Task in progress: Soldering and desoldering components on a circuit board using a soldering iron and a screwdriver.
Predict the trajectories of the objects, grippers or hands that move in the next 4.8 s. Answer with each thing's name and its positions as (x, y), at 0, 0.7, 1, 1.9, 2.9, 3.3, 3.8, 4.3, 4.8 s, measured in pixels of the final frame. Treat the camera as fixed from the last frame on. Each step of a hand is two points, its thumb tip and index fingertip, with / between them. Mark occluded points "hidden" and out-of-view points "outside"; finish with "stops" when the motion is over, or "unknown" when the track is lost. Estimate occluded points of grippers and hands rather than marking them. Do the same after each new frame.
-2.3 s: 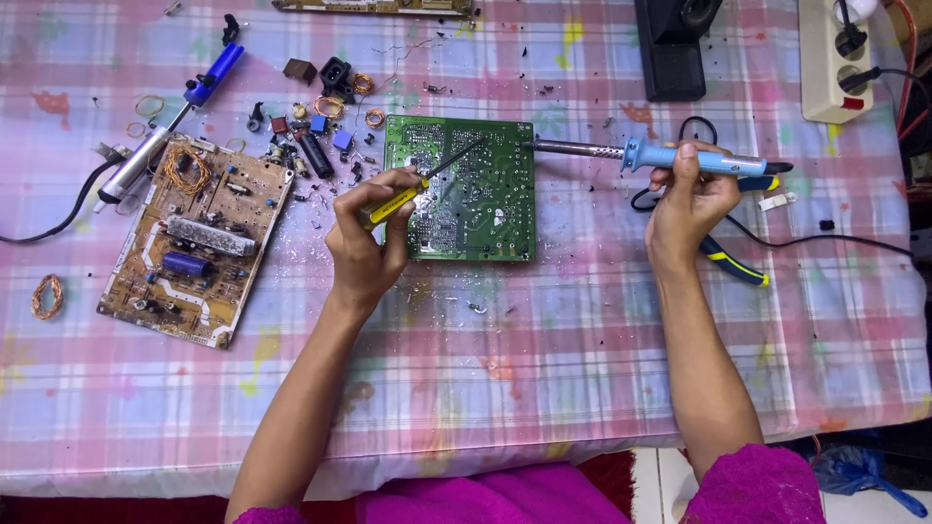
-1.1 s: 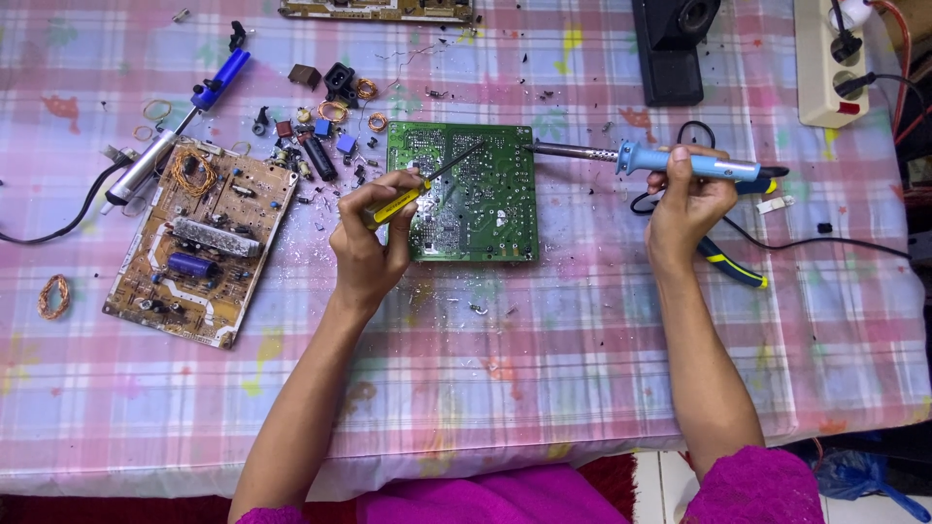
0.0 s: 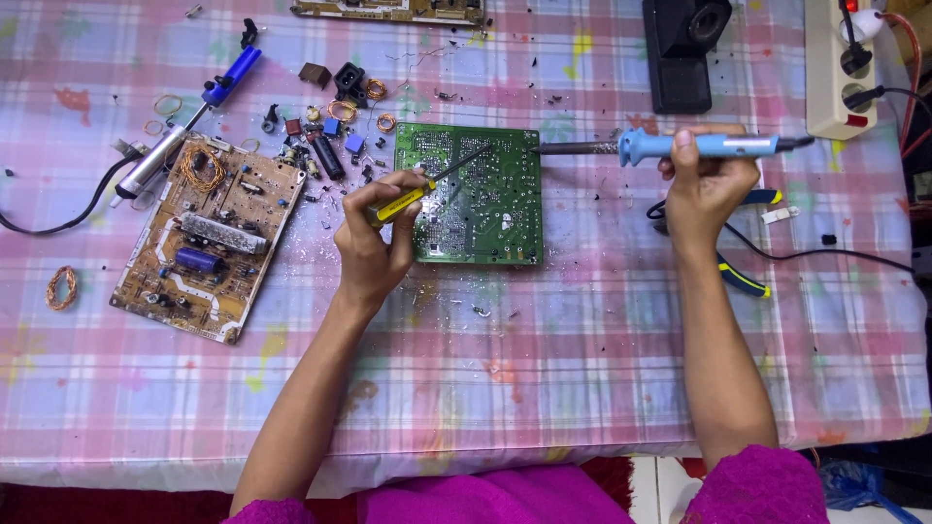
blue soldering iron: (658, 146) (622, 87) (604, 74) (667, 165) stops
right hand: (686, 125)/(683, 136) (611, 68)/(623, 77) (593, 55)/(603, 62) (700, 153)/(693, 159) stops

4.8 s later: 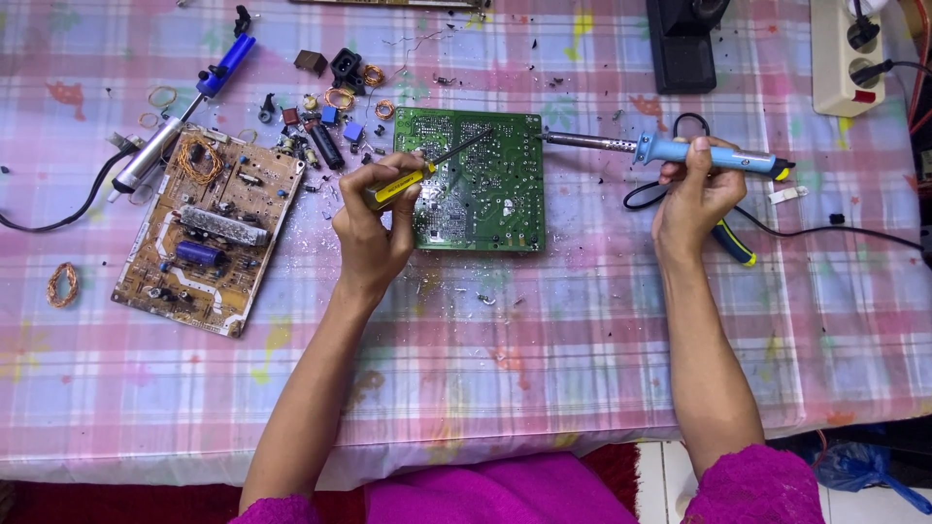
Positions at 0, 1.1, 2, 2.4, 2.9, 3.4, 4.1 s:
blue soldering iron: (667, 150) (636, 193) (616, 216) (624, 211) (644, 195) (653, 188) (655, 189)
right hand: (704, 137)/(698, 142) (653, 197)/(657, 195) (613, 223)/(616, 217) (630, 216)/(630, 211) (665, 198)/(662, 188) (685, 186)/(676, 184) (688, 187)/(680, 184)

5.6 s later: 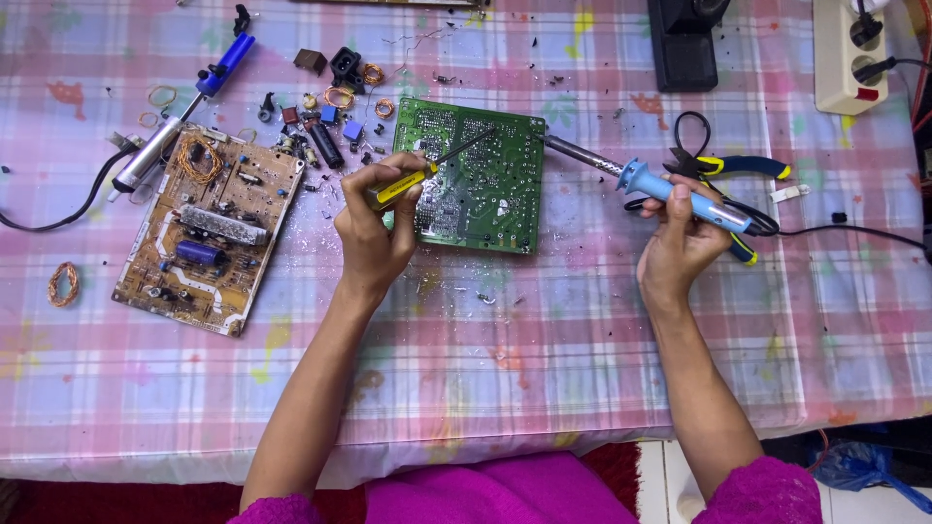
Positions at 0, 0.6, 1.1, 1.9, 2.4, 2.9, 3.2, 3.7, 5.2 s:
blue soldering iron: (652, 185) (647, 184) (667, 153) (696, 167) (683, 182) (696, 184) (715, 172) (683, 174) (669, 188)
yellow-handled screwdriver: (431, 167) (430, 170) (428, 172) (347, 168) (352, 181) (349, 183) (337, 196) (319, 178) (317, 170)
green circuit board: (467, 176) (467, 176) (463, 179) (465, 189) (467, 199) (467, 199) (468, 203) (479, 192) (468, 152)
left hand: (416, 181)/(396, 176) (416, 182)/(396, 176) (413, 185)/(393, 173) (321, 165)/(296, 157) (317, 166)/(288, 152) (313, 167)/(284, 154) (295, 176)/(271, 154) (321, 159)/(278, 153) (305, 158)/(272, 159)
right hand: (684, 185)/(677, 180) (678, 181)/(672, 178) (700, 142)/(699, 144) (734, 162)/(723, 166) (717, 171)/(704, 174) (732, 172)/(718, 178) (755, 166)/(742, 168) (718, 167)/(702, 166) (705, 184)/(693, 182)

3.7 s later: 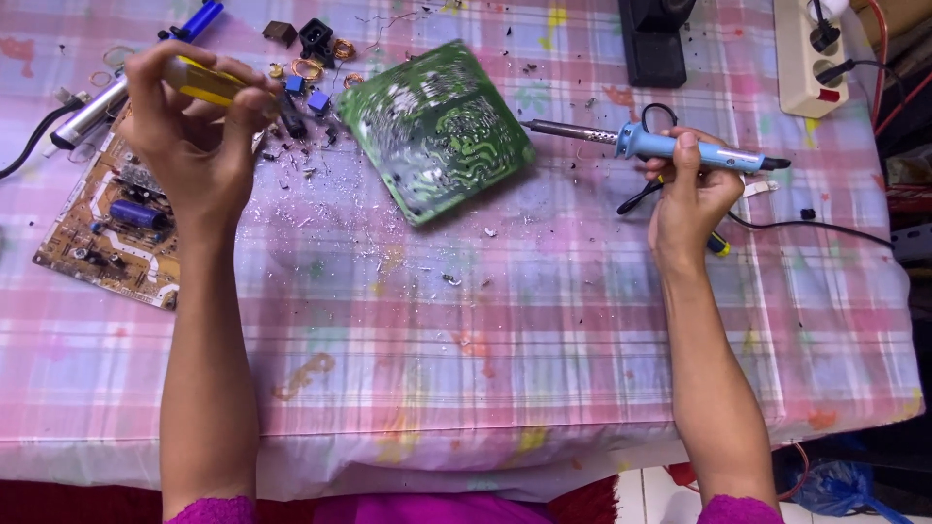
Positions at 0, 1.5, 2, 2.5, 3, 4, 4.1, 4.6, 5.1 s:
blue soldering iron: (652, 144) (632, 154) (645, 151) (632, 163) stops
yellow-handled screwdriver: (255, 96) (254, 88) (285, 113) (345, 130) (357, 137) stops
green circuit board: (435, 132) (424, 85) stops
left hand: (257, 74)/(206, 57) (240, 73)/(199, 65) (293, 96)/(262, 81) (327, 122)/(291, 109) (347, 131)/(312, 117) (351, 135)/(315, 120) stops
right hand: (687, 134)/(671, 137) (674, 146)/(663, 150) (692, 142)/(679, 148) (674, 151)/(663, 159) stops

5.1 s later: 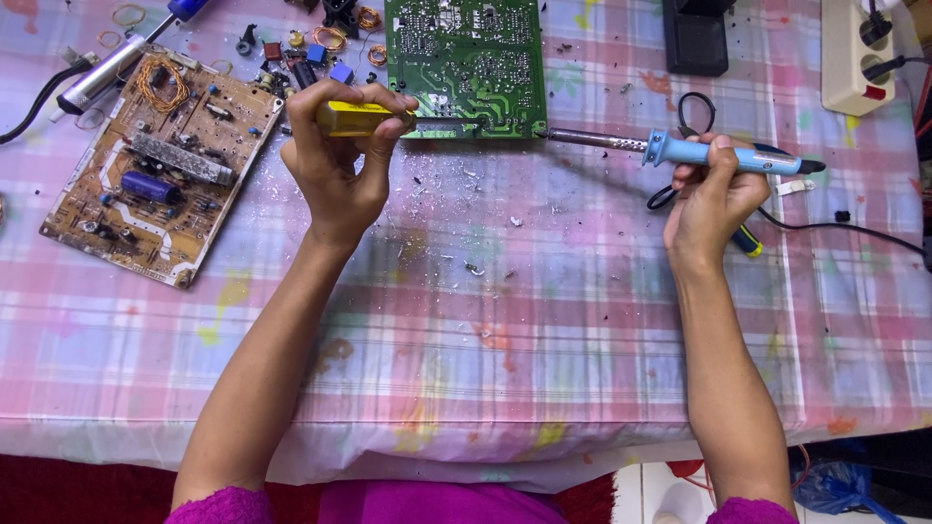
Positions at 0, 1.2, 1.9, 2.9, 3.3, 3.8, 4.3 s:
blue soldering iron: (681, 151) (683, 147) (853, 15) (785, 29) (769, 43) stops
yellow-handled screwdriver: (399, 119) (400, 118) (375, 111) (388, 119) (393, 125) (433, 145) (638, 149)
left hand: (394, 118)/(354, 96) (394, 116)/(356, 99) (367, 102)/(328, 85) (386, 116)/(345, 100) (385, 121)/(348, 105) (442, 169)/(415, 163) (463, 150)/(439, 105)
right hand: (721, 139)/(705, 146) (727, 139)/(707, 143) (903, 10)/(884, 10) (779, 32)/(810, 20) (758, 69)/(773, 63) (596, 163)/(563, 158) (629, 152)/(610, 141)

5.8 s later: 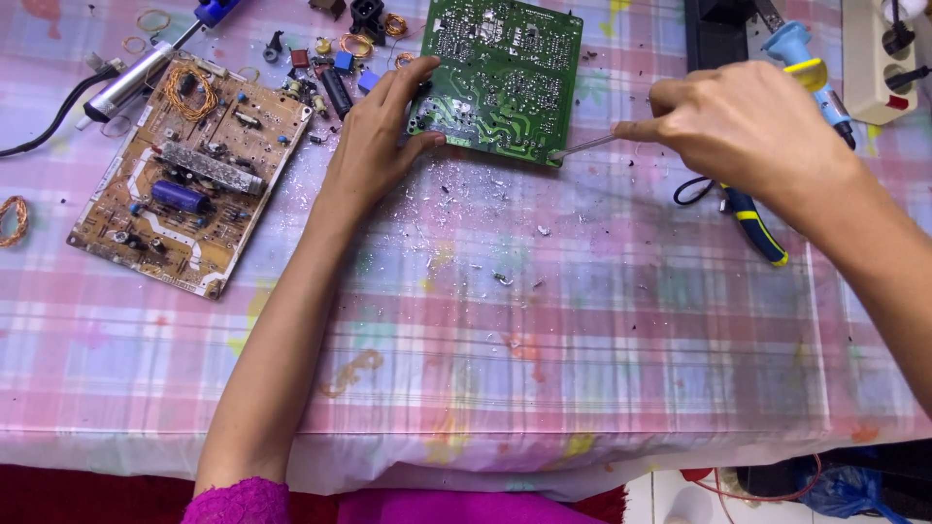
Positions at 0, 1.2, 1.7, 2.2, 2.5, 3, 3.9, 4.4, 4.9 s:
yellow-handled screwdriver: (692, 116) (680, 102) (673, 80) (668, 63) (674, 79) (688, 132) (687, 106) (671, 58) (671, 57)
left hand: (445, 138)/(433, 59) (451, 142)/(439, 64) (452, 144)/(437, 64) (456, 144)/(442, 63) (453, 143)/(442, 67) (449, 142)/(438, 81) (451, 144)/(437, 69) stops
right hand: (682, 127)/(609, 127) (679, 102)/(622, 126) (671, 94)/(638, 110) (650, 92)/(641, 103) (665, 96)/(644, 111) (660, 140)/(645, 132) (651, 120)/(639, 124) (641, 79)/(631, 95) (666, 76)/(646, 90)

